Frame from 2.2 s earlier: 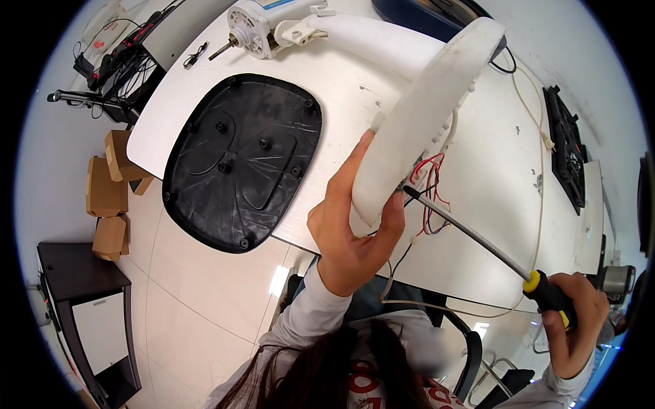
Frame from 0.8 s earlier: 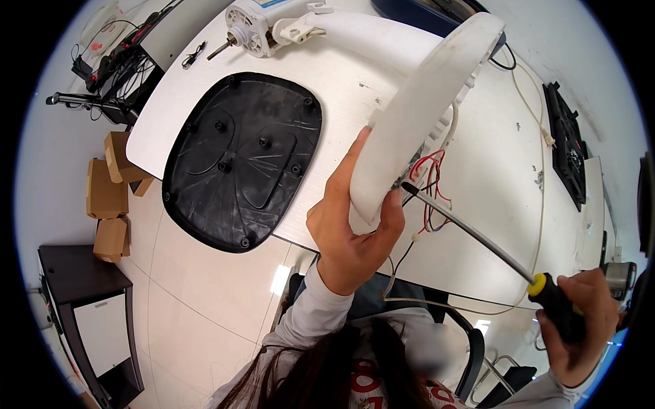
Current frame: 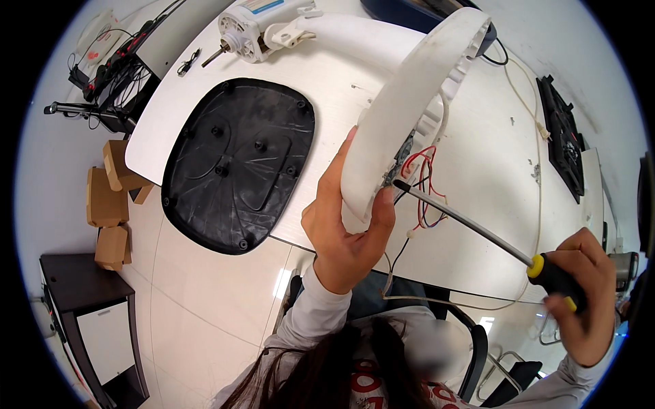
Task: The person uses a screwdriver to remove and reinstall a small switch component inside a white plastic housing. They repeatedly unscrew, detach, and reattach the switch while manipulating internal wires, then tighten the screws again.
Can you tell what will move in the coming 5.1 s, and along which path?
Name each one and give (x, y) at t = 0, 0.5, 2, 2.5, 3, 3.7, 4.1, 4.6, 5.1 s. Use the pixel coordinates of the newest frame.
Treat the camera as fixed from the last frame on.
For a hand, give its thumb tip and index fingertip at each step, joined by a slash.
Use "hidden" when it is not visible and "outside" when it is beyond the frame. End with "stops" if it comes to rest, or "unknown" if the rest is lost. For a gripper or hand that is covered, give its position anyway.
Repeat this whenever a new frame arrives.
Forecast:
black and yellow screwdriver: (514, 252) (509, 264) (505, 254) (505, 253) (509, 245) (534, 212) (533, 213) (532, 211) (536, 223)
right hand: (536, 310)/(556, 261) (542, 304)/(546, 282) (550, 297)/(531, 270) (538, 318)/(540, 259) (546, 301)/(550, 254) (560, 270)/(566, 229) (557, 273)/(565, 229) (552, 273)/(563, 229) (569, 285)/(574, 244)

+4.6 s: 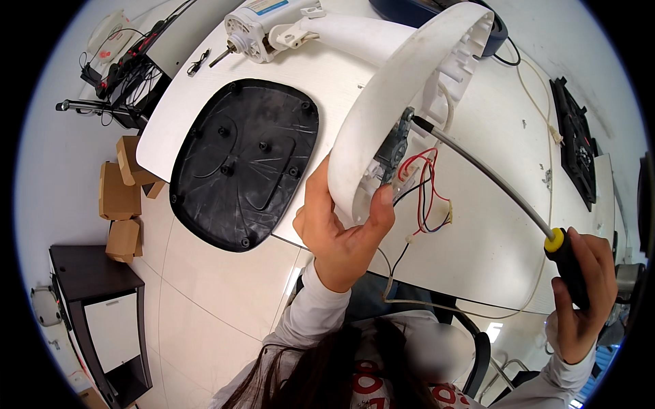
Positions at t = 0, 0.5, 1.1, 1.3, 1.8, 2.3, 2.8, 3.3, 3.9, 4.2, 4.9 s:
black and yellow screwdriver: (536, 218) (539, 231) (539, 219) (544, 220) (539, 220) (555, 216) (561, 225) (564, 219) (556, 217) (567, 215) (569, 217)
left hand: (391, 189)/(341, 146) (390, 189)/(338, 148) (394, 186)/(347, 139) (391, 189)/(344, 142) (390, 187)/(346, 142) (389, 188)/(346, 142) (391, 188)/(350, 143) (396, 187)/(352, 139) (393, 186)/(350, 139) (394, 187)/(351, 139) (391, 184)/(353, 134)
right hand: (554, 284)/(568, 238) (571, 299)/(578, 255) (573, 281)/(579, 237) (571, 289)/(576, 250) (580, 282)/(573, 238) (578, 273)/(593, 239) (579, 281)/(596, 244) (584, 290)/(604, 241) (587, 275)/(593, 237) (590, 276)/(607, 235) (596, 275)/(605, 251)

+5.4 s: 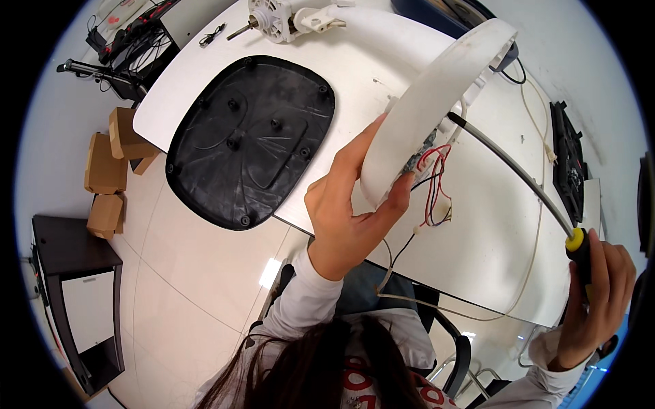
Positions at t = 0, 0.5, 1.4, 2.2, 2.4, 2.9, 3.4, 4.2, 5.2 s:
black and yellow screwdriver: (560, 219) (558, 217) (386, 313) (377, 307) (436, 317) (563, 326) (491, 193) (471, 186) (470, 186)
white plastic fan housing with neck and motor: (434, 108) (433, 109) (400, 89) (381, 80) (392, 80) (440, 100) stops
small dark gray switch component: (420, 154) (420, 154) (420, 154) (420, 154) (420, 154) (420, 154) (422, 133) (418, 135) (417, 136)
left hand: (404, 176)/(378, 120) (402, 177)/(377, 121) (364, 161)/(325, 128) (319, 135)/(292, 111) (332, 138)/(302, 112) (410, 172)/(375, 130) (404, 173)/(373, 126) (408, 169)/(380, 118) (407, 168)/(380, 117)
right hand: (585, 267)/(589, 238) (574, 267)/(593, 234) (396, 313)/(405, 295) (376, 336)/(383, 319) (438, 349)/(446, 324) (608, 333)/(618, 296) (464, 129)/(457, 99) (442, 123)/(439, 100) (437, 124)/(434, 97)

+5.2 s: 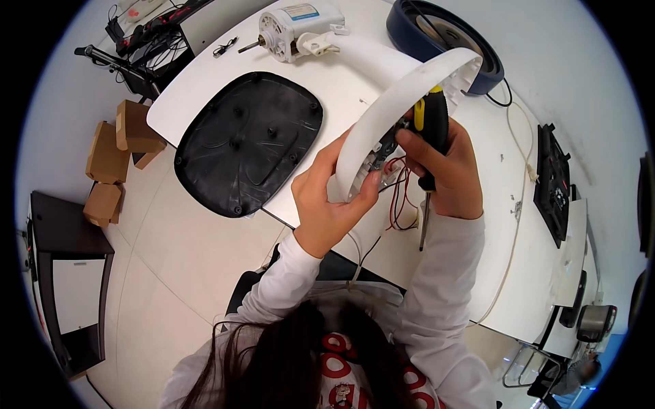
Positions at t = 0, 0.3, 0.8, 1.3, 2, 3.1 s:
black and yellow screwdriver: (428, 188) (427, 194) (425, 192) (430, 198) (526, 246) (482, 237)
small dark gray switch component: (385, 146) (384, 148) (381, 143) (385, 130) (384, 133) (378, 135)
left hand: (375, 173)/(353, 129) (371, 174)/(349, 131) (372, 171)/(351, 127) (372, 166)/(348, 126) (370, 172)/(347, 133) (373, 172)/(347, 141)
right hand: (398, 135)/(400, 114) (399, 143)/(399, 112) (388, 139)/(394, 113) (406, 132)/(405, 103) (578, 311)/(575, 267) (542, 287)/(538, 251)

